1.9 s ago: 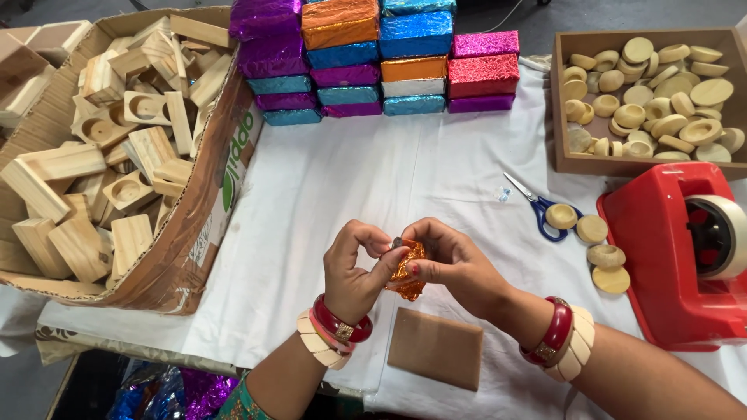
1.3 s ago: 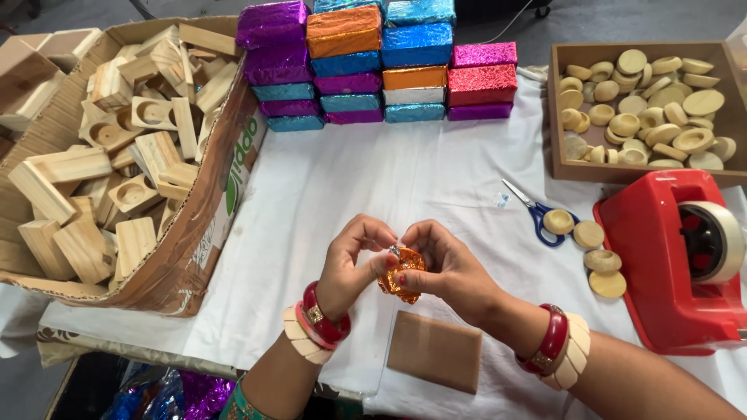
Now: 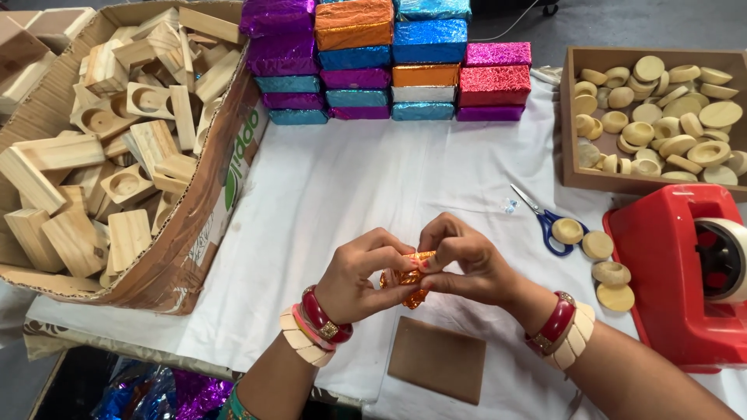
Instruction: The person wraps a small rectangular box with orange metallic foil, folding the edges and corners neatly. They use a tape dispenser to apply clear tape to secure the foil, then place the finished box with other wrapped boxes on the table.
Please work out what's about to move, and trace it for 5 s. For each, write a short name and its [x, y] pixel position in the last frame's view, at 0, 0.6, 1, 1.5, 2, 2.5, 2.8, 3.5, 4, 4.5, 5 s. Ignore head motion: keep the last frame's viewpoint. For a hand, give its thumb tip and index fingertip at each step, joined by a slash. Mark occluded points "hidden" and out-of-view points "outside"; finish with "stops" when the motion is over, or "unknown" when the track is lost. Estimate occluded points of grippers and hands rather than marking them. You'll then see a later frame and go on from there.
orange foil-wrapped box: [409, 278] [410, 274] [408, 274] [401, 280] [374, 244] [401, 249] [393, 252] [404, 254] [402, 253] [411, 249] [430, 264]
piece of clear tape: hidden hidden hidden hidden hidden outside outside outside [663, 346] [561, 323] [473, 302]
left hand: [416, 288]/[408, 271] [414, 287]/[404, 272] [409, 277]/[406, 268] [405, 282]/[400, 256] [358, 225]/[349, 207] [402, 240]/[387, 224] [398, 243]/[379, 227] [400, 249]/[384, 235] [406, 255]/[391, 240] [419, 258]/[406, 239] [433, 275]/[427, 272]
right hand: [429, 287]/[438, 276] [419, 290]/[423, 273] [426, 291]/[430, 260] [419, 276]/[422, 260] [574, 266]/[586, 250] outside outside outside outside outside [490, 296]/[484, 306]

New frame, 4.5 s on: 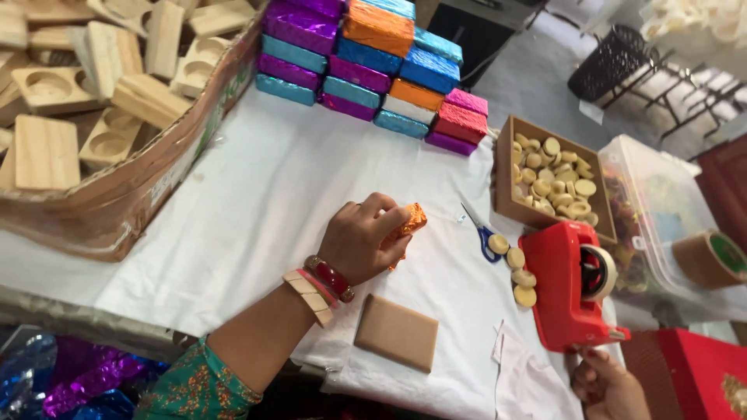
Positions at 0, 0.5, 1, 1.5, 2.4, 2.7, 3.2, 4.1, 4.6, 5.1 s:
orange foil-wrapped box: [405, 228] [427, 241] [422, 248] [417, 253] [415, 253] [415, 255] [413, 249] [423, 247] stops
piece of clear tape: [498, 307] [440, 284] [441, 273] [435, 270] hidden hidden hidden hidden hidden hidden
left hand: [407, 238]/[407, 217] [424, 252]/[426, 246] [425, 262]/[428, 260] [427, 267]/[441, 266] [424, 257]/[423, 233] [427, 270]/[429, 231] [407, 241]/[392, 203] [414, 268]/[417, 233] [413, 277]/[410, 241] [416, 264]/[414, 231]
right hand: [590, 351]/[584, 351] [457, 279]/[448, 288] [453, 267]/[447, 277] [440, 265]/[449, 283] [427, 264]/[439, 257] [422, 258]/[435, 250] [409, 287]/[412, 251] [458, 240]/[456, 227] [464, 273]/[467, 237] [436, 256]/[442, 227]

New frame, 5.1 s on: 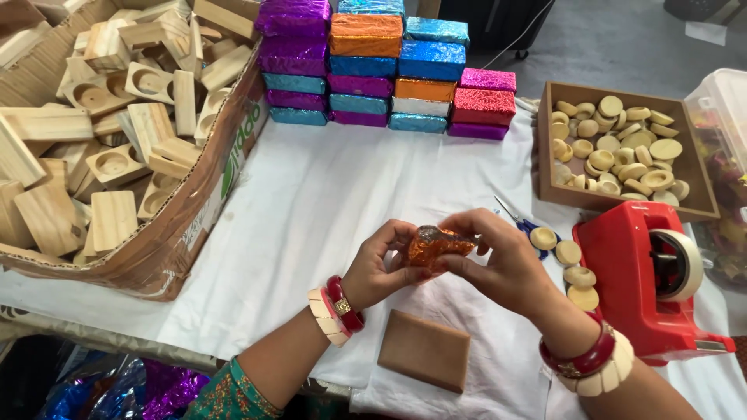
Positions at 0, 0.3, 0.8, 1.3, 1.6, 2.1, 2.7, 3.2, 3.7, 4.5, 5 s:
orange foil-wrapped box: [434, 249] [436, 258] [425, 252] [420, 258] [420, 247] [425, 242] [413, 256] [424, 256] [428, 254] [430, 251] [425, 255]
left hand: [426, 272]/[423, 237] [436, 280]/[426, 246] [437, 267]/[413, 241] [439, 276]/[410, 225] [432, 264]/[406, 216] [419, 256]/[417, 227] [400, 243]/[400, 244] [409, 250]/[403, 232] [418, 248]/[404, 248] [422, 254]/[421, 237] [416, 249]/[417, 240]
right hand: [444, 262]/[447, 230] [458, 253]/[464, 236] [464, 241]/[480, 236] [442, 255]/[459, 243] [447, 256]/[449, 208] [431, 251]/[433, 232] [420, 255]/[429, 254] [435, 247]/[440, 243] [436, 243]/[453, 240] [436, 247]/[448, 230] [445, 256]/[435, 207]

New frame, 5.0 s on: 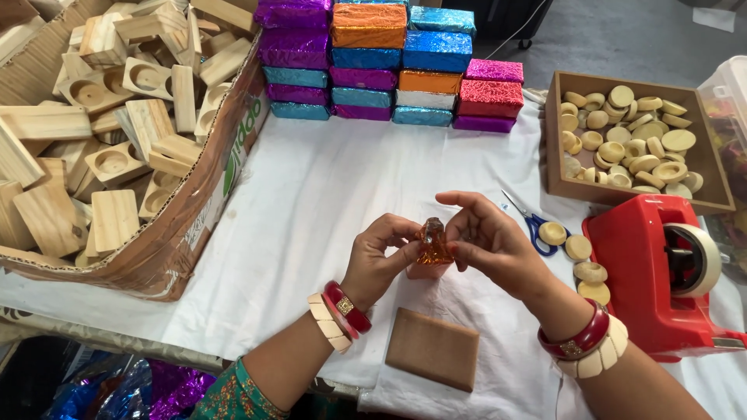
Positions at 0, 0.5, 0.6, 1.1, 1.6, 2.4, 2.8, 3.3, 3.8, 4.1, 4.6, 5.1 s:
orange foil-wrapped box: [431, 250] [438, 259] [437, 257] [429, 261] [431, 257] [440, 254] [431, 263] [438, 255] [435, 260] [432, 243] [421, 240] [420, 234]
left hand: [421, 243]/[422, 234] [432, 261]/[419, 228] [432, 258]/[421, 233] [437, 267]/[436, 239] [445, 267]/[432, 251] [438, 265]/[430, 251] [444, 271]/[436, 255] [438, 262]/[428, 247] [439, 261]/[435, 246] [443, 291]/[436, 224] [438, 254]/[423, 220] [415, 248]/[412, 210]
right hand: [451, 250]/[440, 200] [442, 255]/[435, 242] [439, 254]/[435, 242] [441, 251]/[434, 247] [440, 247]/[444, 243] [433, 268]/[421, 262] [436, 276]/[440, 271] [426, 266]/[434, 233] [436, 253]/[442, 246] [445, 232]/[451, 229] [432, 243]/[437, 235] [429, 242]/[422, 240]

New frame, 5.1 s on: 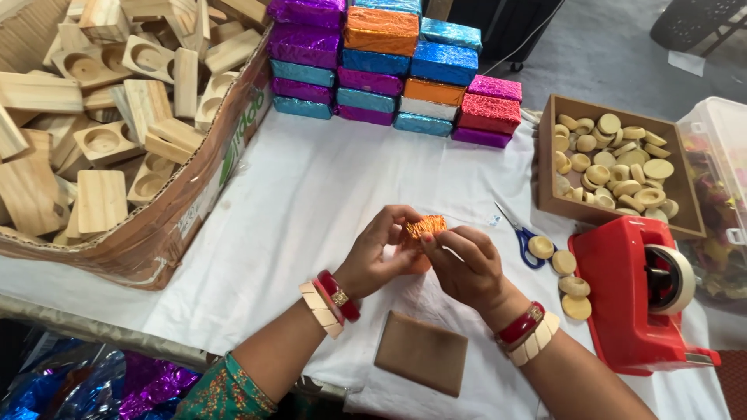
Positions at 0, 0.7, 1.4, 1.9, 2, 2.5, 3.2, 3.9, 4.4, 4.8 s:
orange foil-wrapped box: [423, 237] [413, 237] [435, 241] [427, 215] [416, 213] [413, 224] [394, 225] [372, 230] [385, 225] [401, 223]
left hand: [418, 250]/[415, 213] [417, 246]/[409, 221] [448, 280]/[462, 276] [409, 247]/[405, 217] [403, 237]/[392, 214] [382, 218]/[379, 206] [360, 209]/[356, 215] [326, 186]/[333, 205] [359, 209]/[379, 201] [384, 230]/[398, 211]
right hand: [431, 246]/[426, 242] [453, 256]/[454, 246] [462, 265]/[430, 240] [422, 229]/[410, 225] [429, 222]/[408, 227] [446, 215]/[429, 203] [426, 233]/[413, 216] [410, 250]/[396, 228] [409, 260]/[401, 239] [405, 252]/[408, 217]

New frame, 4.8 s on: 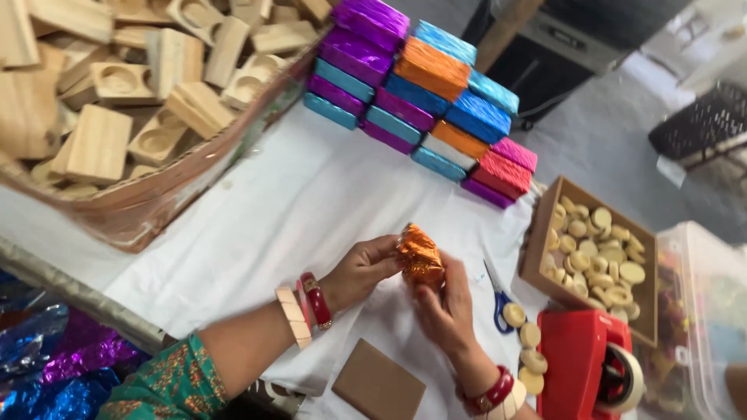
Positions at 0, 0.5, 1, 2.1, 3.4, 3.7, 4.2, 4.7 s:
orange foil-wrapped box: [420, 259] [435, 252] [445, 261] [447, 272] [428, 272] stops
left hand: [402, 260]/[420, 246] [437, 247]/[442, 235] [450, 259]/[448, 233] [438, 244]/[455, 236] [442, 252]/[449, 243] [440, 261]/[434, 223] [440, 266]/[437, 231] [428, 268]/[441, 242]
right hand: [419, 290]/[428, 255] [459, 260]/[427, 266] [454, 273]/[466, 251] [486, 287]/[493, 285] [431, 288]/[428, 287] [428, 288]/[433, 285] [439, 286]/[447, 286] [446, 297]/[459, 283]

